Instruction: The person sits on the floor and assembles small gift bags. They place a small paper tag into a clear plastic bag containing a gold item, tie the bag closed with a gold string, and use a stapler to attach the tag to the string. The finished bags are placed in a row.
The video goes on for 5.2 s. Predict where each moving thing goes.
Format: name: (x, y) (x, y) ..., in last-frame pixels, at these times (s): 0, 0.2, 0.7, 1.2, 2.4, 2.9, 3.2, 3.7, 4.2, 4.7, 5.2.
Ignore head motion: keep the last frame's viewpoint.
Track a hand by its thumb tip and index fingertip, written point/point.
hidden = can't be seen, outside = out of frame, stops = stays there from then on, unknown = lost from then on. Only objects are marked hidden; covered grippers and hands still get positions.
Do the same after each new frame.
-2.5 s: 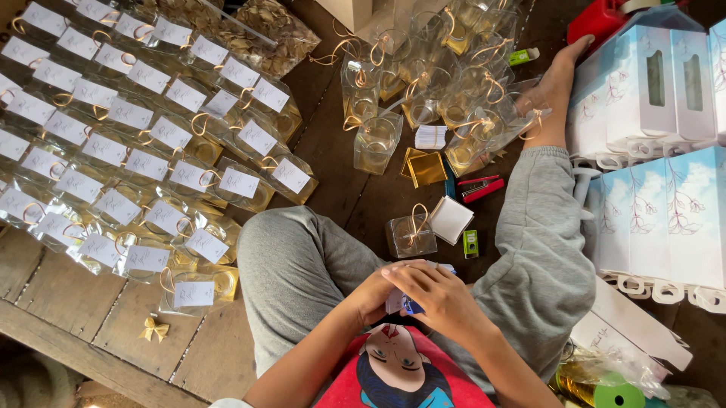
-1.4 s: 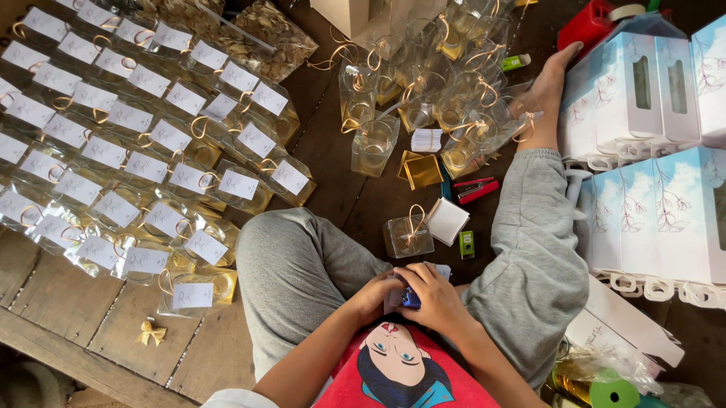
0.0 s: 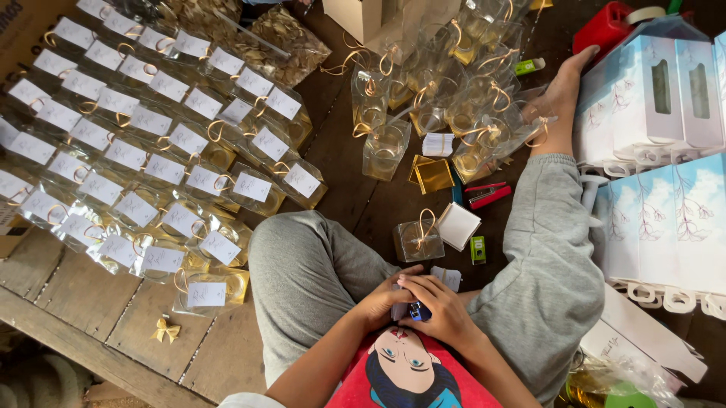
blue stapler: (417, 311) (420, 311) (449, 304) (422, 337) (432, 307) (452, 275) (460, 263) (446, 241) (435, 247) (447, 241) (445, 244)
white paper tag: hidden hidden (437, 286) (406, 332) (420, 289) (417, 269) (430, 258) (424, 249) (423, 255) stops
small stack of paper tags: (400, 306) (401, 304) (395, 298) (390, 297) (387, 283) (382, 269) (401, 257) hidden hidden hidden hidden
left hand: (416, 298)/(424, 268) (419, 297)/(427, 272) (404, 267)/(409, 283) (397, 271)/(408, 266) (419, 291)/(414, 271) (413, 266)/(411, 261) (424, 257)/(427, 249) (407, 235)/(414, 230) (414, 242)/(415, 237) stops
right hand: (397, 319)/(401, 281) (409, 311)/(406, 279) (427, 303)/(441, 263) (399, 352)/(401, 305) (417, 301)/(419, 269) (426, 267)/(432, 247) (442, 256)/(442, 254) (434, 238)/(438, 235) (431, 240)/(432, 236) (428, 241)/(433, 226) (430, 241)/(434, 237)

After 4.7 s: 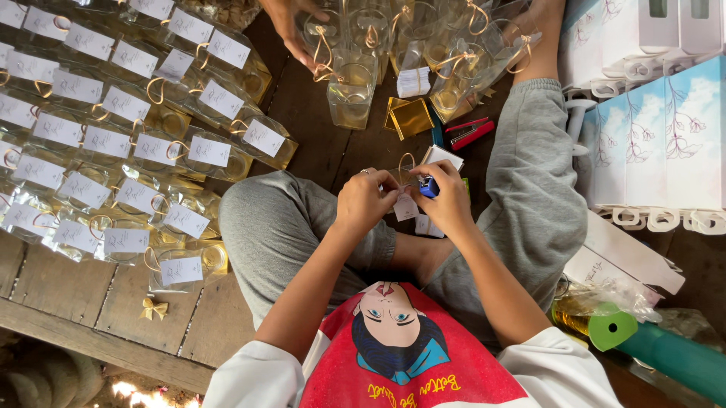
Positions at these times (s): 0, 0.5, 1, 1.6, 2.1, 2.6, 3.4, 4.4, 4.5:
blue stapler: (429, 187) (427, 190) (424, 194) (459, 193) (485, 185) (434, 183) (403, 185) (401, 175) (404, 175)
left hand: (395, 193)/(395, 190) (396, 195)/(394, 190) (396, 194)/(393, 190) (398, 196)/(396, 192) (399, 192)/(393, 191) (395, 198)/(393, 193) (394, 191)/(390, 186) (386, 193)/(382, 176) (386, 192)/(383, 175)
right hand: (409, 189)/(413, 173) (411, 189)/(415, 185) (411, 188)/(415, 186) (444, 171)/(447, 178) (527, 157)/(484, 164) (467, 174)/(424, 167) (431, 173)/(397, 179) (425, 156)/(390, 168) (424, 152)/(389, 165)

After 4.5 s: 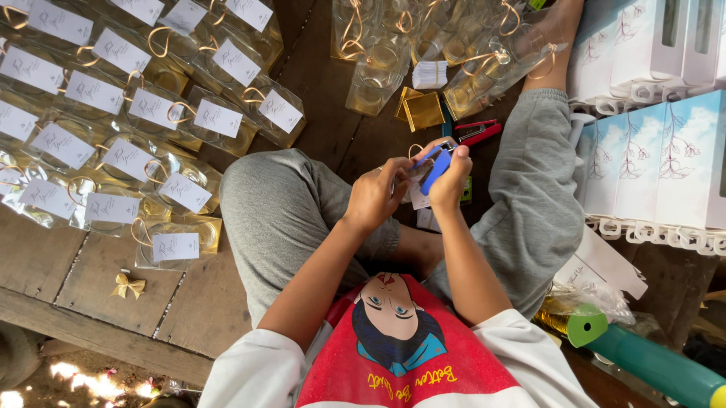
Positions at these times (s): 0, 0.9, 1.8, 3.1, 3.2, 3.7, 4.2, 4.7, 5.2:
blue stapler: (436, 167) (530, 187) (530, 183) (515, 182) (508, 181) (471, 173) (400, 106) (386, 97) (386, 96)
clear gift bag with gold string: (412, 182) (416, 181) (322, 88) (301, 70) stops
white paper tag: (420, 197) (419, 187) (324, 89) (307, 68) stops
left hand: (407, 182)/(408, 164) (407, 199)/(402, 161) (306, 115)/(296, 54) (392, 83)/(338, 76) (389, 108)/(344, 93) (376, 148)/(378, 145) (368, 144)/(374, 144) (367, 142)/(375, 142) (365, 138)/(371, 137)
right hand: (463, 146)/(419, 155) (577, 186)/(533, 174) (575, 181)/(528, 172) (535, 158)/(511, 166) (518, 155)/(511, 156) (451, 161)/(452, 161) (401, 110)/(392, 64) (393, 106)/(383, 79) (393, 104)/(384, 86)

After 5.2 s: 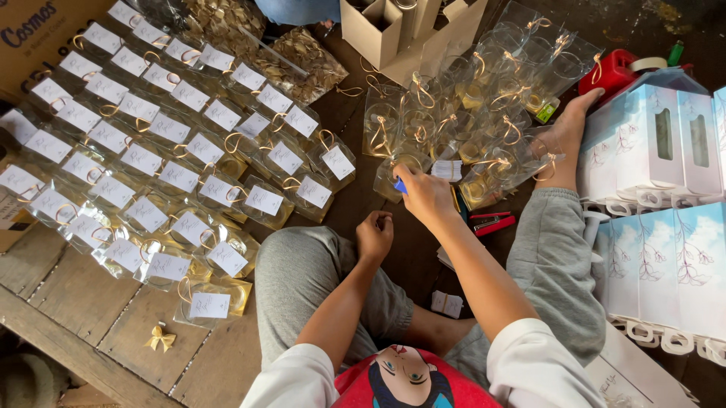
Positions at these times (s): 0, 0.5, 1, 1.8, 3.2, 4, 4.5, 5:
blue stapler: (400, 186) (400, 237) (407, 275) (483, 257) (457, 253) (465, 272) (464, 275) (467, 281)
clear gift bag with gold string: (396, 176) (412, 223) (422, 248) (421, 256) (425, 261) stops
small stack of paper tags: hidden hidden hidden (396, 221) hidden (394, 260) (399, 266) (394, 257)
left hand: (384, 218)/(390, 218) (385, 211)/(392, 203) (411, 213)/(422, 227) (413, 212)/(419, 211) (412, 243)/(407, 249) (414, 261)/(406, 265) (421, 270)/(409, 273) (420, 268)/(410, 271)
right hand: (407, 193)/(399, 178) (409, 244)/(406, 229) (401, 277)/(413, 238) (467, 238)/(468, 239) (441, 245)/(448, 250) (444, 265)/(449, 280) (444, 276)/(450, 282) (442, 274)/(452, 282)

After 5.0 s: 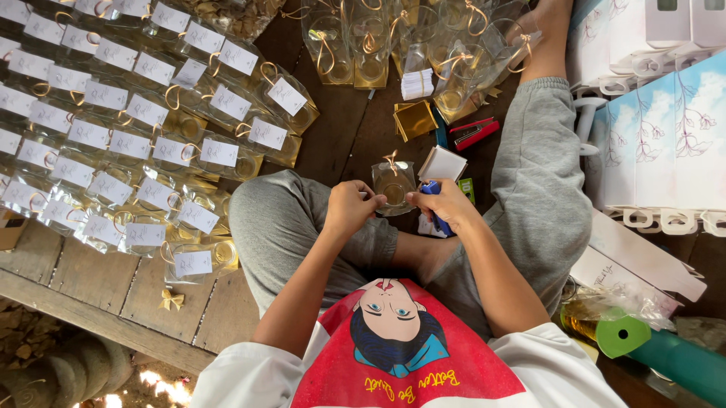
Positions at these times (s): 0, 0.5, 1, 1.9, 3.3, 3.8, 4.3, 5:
blue stapler: (434, 201) (440, 188) (434, 186) (423, 195) (449, 169) (420, 160) (416, 165) (445, 192)
small stack of paper tags: (356, 189) (351, 182) (356, 174) hidden hidden hidden hidden hidden
left hand: (384, 196)/(375, 201) (375, 181)/(371, 187) (379, 180)/(375, 186) (389, 209)/(388, 203) (363, 176)/(362, 182) (381, 172)/(382, 167) (382, 170)/(382, 166) (394, 191)/(389, 186)
right hand: (408, 199)/(420, 204) (413, 171)/(420, 185) (406, 175)/(414, 185) (402, 190)/(407, 179) (426, 158)/(430, 159) (402, 171)/(405, 165) (398, 172)/(400, 165) (422, 193)/(422, 186)

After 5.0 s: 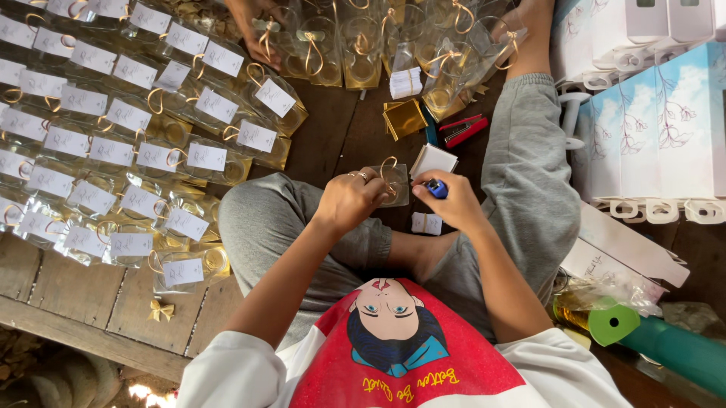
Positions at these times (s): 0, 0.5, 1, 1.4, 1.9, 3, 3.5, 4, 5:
blue stapler: (437, 189) (435, 168) (407, 150) (406, 138) (428, 141) (403, 199) (403, 204) (399, 200) (410, 193)
left hand: (386, 189)/(381, 185) (381, 180)/(380, 176) (381, 178)/(380, 176) (383, 179)/(383, 176) (382, 176)/(382, 172) (381, 159)/(382, 156) (381, 177)/(383, 173) (378, 188)/(379, 181) (377, 187)/(375, 181)
right hand: (414, 191)/(413, 184) (415, 162)/(419, 161) (386, 160)/(390, 159) (384, 152)/(385, 141) (405, 132)/(409, 122) (388, 198)/(387, 188) (392, 190)/(391, 194) (388, 184)/(388, 187) (392, 182)/(397, 181)

